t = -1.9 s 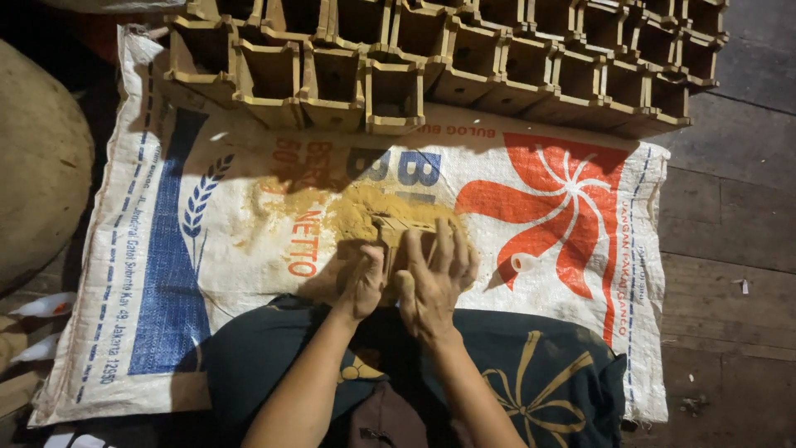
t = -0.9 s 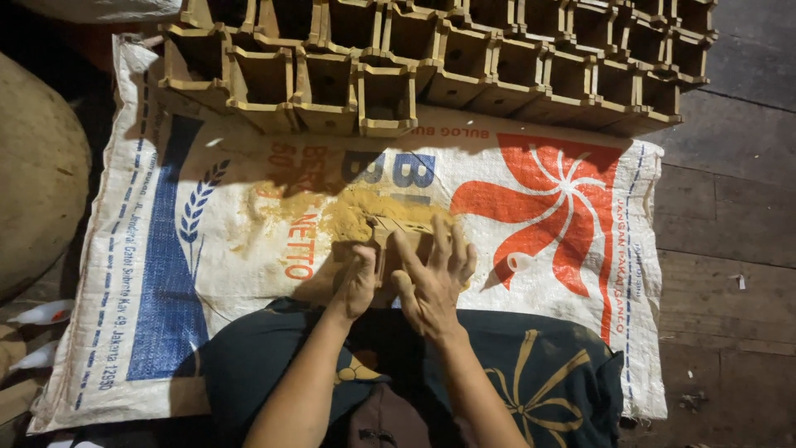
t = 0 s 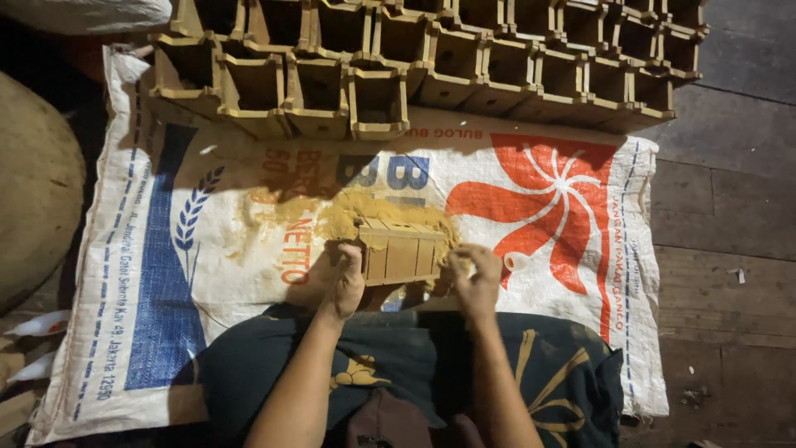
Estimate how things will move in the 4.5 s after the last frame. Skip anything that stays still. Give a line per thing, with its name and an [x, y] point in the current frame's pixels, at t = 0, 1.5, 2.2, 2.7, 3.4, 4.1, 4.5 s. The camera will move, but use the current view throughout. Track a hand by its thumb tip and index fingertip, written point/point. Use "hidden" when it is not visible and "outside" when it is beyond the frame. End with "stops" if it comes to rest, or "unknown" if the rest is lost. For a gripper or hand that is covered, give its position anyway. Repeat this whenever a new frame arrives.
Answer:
left hand: [351, 260]/[358, 243] [354, 262]/[361, 246] [357, 268]/[363, 248] [363, 261]/[371, 259] [361, 267]/[366, 244] [361, 268]/[375, 249] [357, 257]/[366, 242]
right hand: [444, 258]/[449, 255] [443, 267]/[440, 270] [432, 250]/[441, 245] [422, 251]/[440, 235] [452, 255]/[454, 257] [440, 227]/[439, 230] [431, 264]/[434, 274]

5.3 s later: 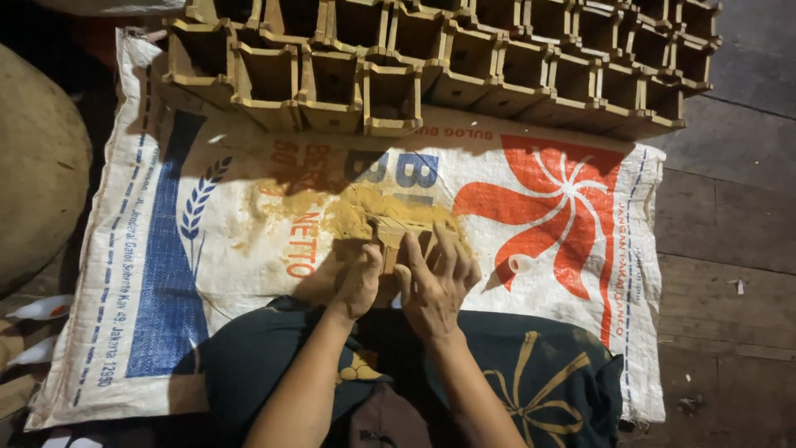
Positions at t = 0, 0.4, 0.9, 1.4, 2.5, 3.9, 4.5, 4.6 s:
left hand: [371, 255]/[386, 250] [365, 244]/[387, 232] [373, 252]/[382, 246] [370, 261]/[375, 246] [368, 252]/[381, 243] [368, 260]/[376, 239] [362, 263]/[370, 246] [362, 263]/[370, 246]
right hand: [395, 261]/[407, 234] [388, 264]/[399, 235] [396, 263]/[403, 241] [399, 264]/[401, 241] [422, 260]/[422, 247] [451, 263]/[454, 266] [448, 254]/[458, 239] [435, 260]/[452, 241]

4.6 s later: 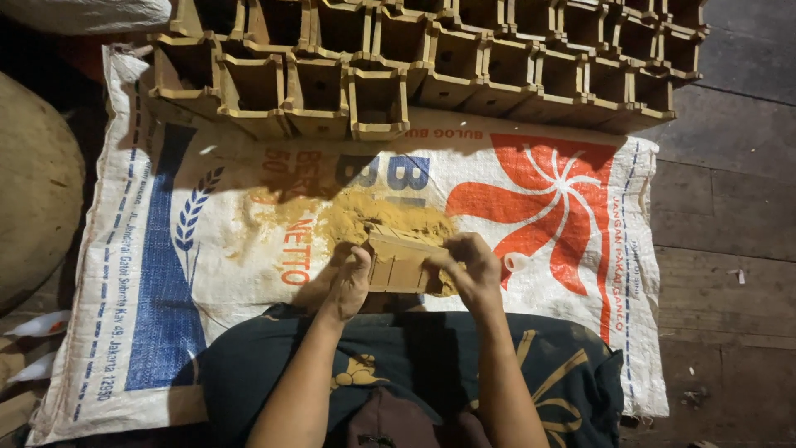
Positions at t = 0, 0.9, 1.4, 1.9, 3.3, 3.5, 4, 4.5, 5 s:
left hand: [358, 264]/[365, 247] [361, 260]/[367, 241] [355, 263]/[358, 242] [360, 259]/[365, 240] [360, 261]/[366, 242] [351, 257]/[358, 238] [362, 268]/[369, 252] [358, 249]/[382, 265] [361, 245]/[380, 249]
right hand: [428, 259]/[444, 240] [458, 251]/[459, 254] [429, 244]/[440, 237] [433, 272]/[435, 270] [456, 234]/[453, 235] [435, 271]/[438, 264] [439, 241]/[441, 246] [390, 262]/[399, 235] [394, 262]/[401, 246]

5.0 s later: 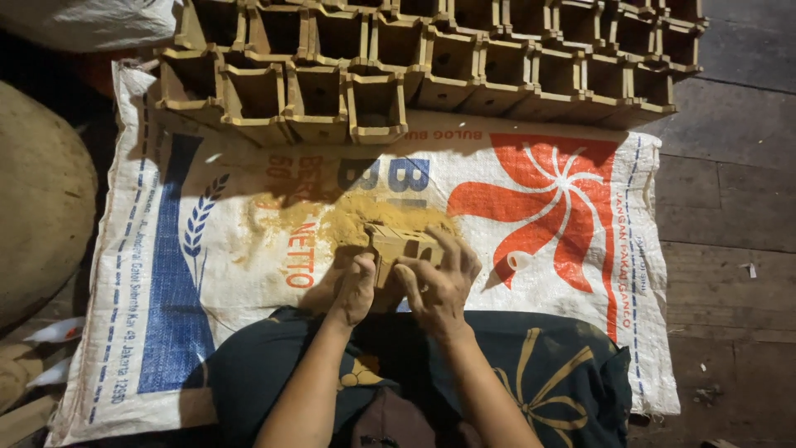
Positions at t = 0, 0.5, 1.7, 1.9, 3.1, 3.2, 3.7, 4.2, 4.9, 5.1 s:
small white glue bottle: [512, 263] [512, 263] [396, 261] [389, 262] [384, 264] [383, 265] [383, 264] [383, 265] [387, 263] [392, 261]
left hand: [363, 250]/[383, 254] [365, 269]/[361, 247] [353, 256]/[381, 253] [355, 254]/[383, 251] [353, 249]/[384, 228] [357, 248]/[382, 229] [359, 254]/[384, 240] [363, 258]/[383, 246] [359, 251]/[383, 230] [353, 252]/[385, 228]
right hand: [395, 265]/[401, 250] [409, 275]/[405, 257] [394, 271]/[405, 253] [393, 270]/[399, 257] [387, 268]/[391, 257] [385, 267]/[389, 257] [393, 268]/[388, 258] [392, 270]/[386, 258] [395, 268]/[391, 258] [396, 267]/[397, 257]

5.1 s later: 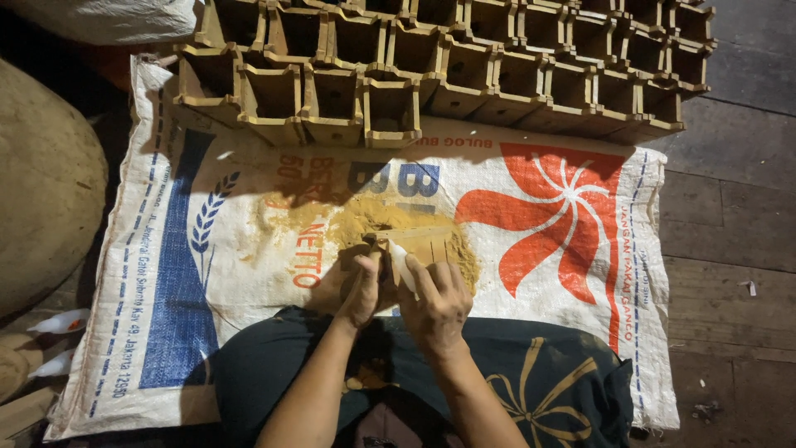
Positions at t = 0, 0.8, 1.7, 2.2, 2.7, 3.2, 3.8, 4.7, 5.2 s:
small white glue bottle: [402, 263] [413, 261] [428, 262] [437, 260] [444, 259] [450, 259] [468, 255] [466, 250] [457, 250]
left hand: [363, 252]/[394, 229] [363, 257]/[387, 240] [359, 249]/[390, 232] [362, 252]/[387, 237] [366, 255]/[386, 242] [363, 253]/[382, 235] [356, 254]/[374, 239] [356, 250]/[366, 230] [353, 249]/[367, 230]
right hand: [405, 268]/[406, 259] [417, 265]/[418, 258] [432, 263]/[434, 256] [440, 261]/[442, 254] [445, 265]/[448, 254] [450, 264]/[453, 253] [462, 261]/[473, 251] [459, 258]/[467, 249] [459, 256]/[466, 248]

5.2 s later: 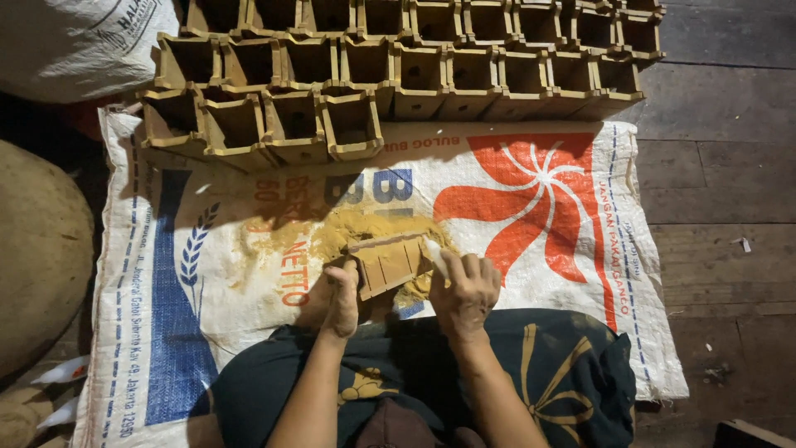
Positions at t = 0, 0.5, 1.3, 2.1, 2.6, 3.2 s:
small grooved wooden box: [389, 263] [378, 251] [311, 270] [419, 308] [436, 308] [362, 303]
small white glue bottle: [435, 256] [519, 263] [514, 277] stops
left hand: [341, 268]/[355, 248] [339, 263]/[347, 241] [262, 308]/[289, 264] [325, 307]/[348, 311] [184, 401]/[184, 396] [356, 309]/[355, 306]
right hand: [444, 262]/[448, 253] [514, 260]/[529, 257] [519, 286]/[560, 262] [442, 325]/[457, 325] [476, 291]/[468, 296] [428, 277]/[423, 272]

